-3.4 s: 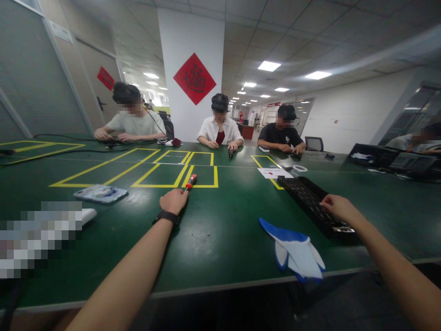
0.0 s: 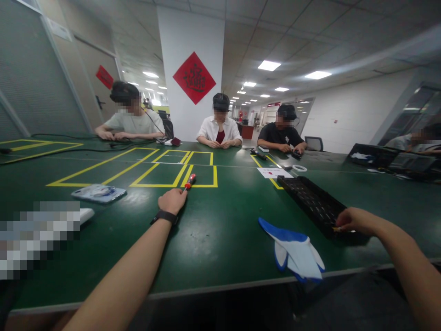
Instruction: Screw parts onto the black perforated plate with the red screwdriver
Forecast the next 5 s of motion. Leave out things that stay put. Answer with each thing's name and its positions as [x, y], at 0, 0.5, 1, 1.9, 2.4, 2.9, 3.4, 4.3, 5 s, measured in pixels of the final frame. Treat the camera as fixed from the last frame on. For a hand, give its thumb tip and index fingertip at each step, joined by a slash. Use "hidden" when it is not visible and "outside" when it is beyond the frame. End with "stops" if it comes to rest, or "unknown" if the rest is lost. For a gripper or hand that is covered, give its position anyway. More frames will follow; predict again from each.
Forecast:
black perforated plate: [317, 205] [317, 205] [287, 203] [228, 198] [214, 197] [219, 196] stops
red screwdriver: [189, 184] [189, 184] [190, 184] [187, 182] [197, 169] [243, 175] [240, 188] hidden [243, 191]
small green and tan circuit board: [340, 229] [339, 227] [312, 201] [221, 190] [213, 190] [214, 190] [216, 187] [220, 186] [212, 211]
left hand: [188, 191]/[184, 198] [189, 191]/[184, 198] [189, 190]/[184, 198] [188, 187]/[184, 196] [194, 179]/[193, 190] [207, 187]/[211, 185] [211, 186]/[212, 188] [198, 190]/[199, 180] [199, 190]/[200, 182]

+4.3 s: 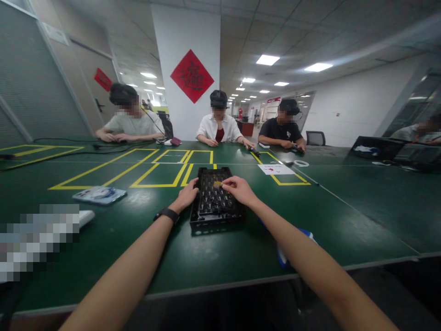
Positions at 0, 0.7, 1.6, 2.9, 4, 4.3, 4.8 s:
small green and tan circuit board: [218, 184] [211, 209] stops
right hand: [223, 187]/[222, 185] [216, 210]/[214, 206] [215, 211]/[213, 210] [214, 212]/[213, 210] [215, 212]/[213, 208] stops

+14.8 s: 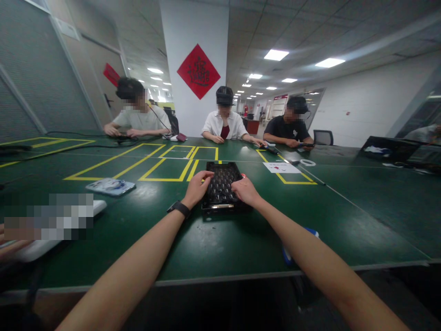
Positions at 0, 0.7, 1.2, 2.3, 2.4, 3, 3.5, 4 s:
left hand: [211, 178]/[215, 175] [228, 186]/[226, 184] [227, 188]/[227, 184] [226, 185]/[228, 184] [226, 185]/[226, 185] [227, 185]/[225, 184] [226, 183]/[230, 182] [227, 184]/[227, 190]
right hand: [231, 185]/[237, 197] [229, 180]/[231, 192] [228, 185]/[225, 191] stops

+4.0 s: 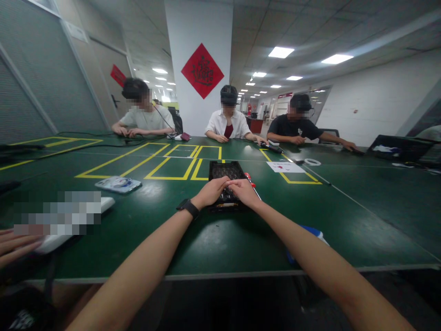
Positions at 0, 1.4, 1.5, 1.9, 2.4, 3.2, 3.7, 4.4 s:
small green and tan circuit board: [227, 204] [227, 204] [227, 204] [222, 204] [222, 203] [221, 203] [223, 204] [218, 197]
left hand: [231, 183]/[230, 189] [211, 185]/[213, 176] stops
right hand: [231, 186]/[226, 190] [232, 180]/[236, 198] unknown

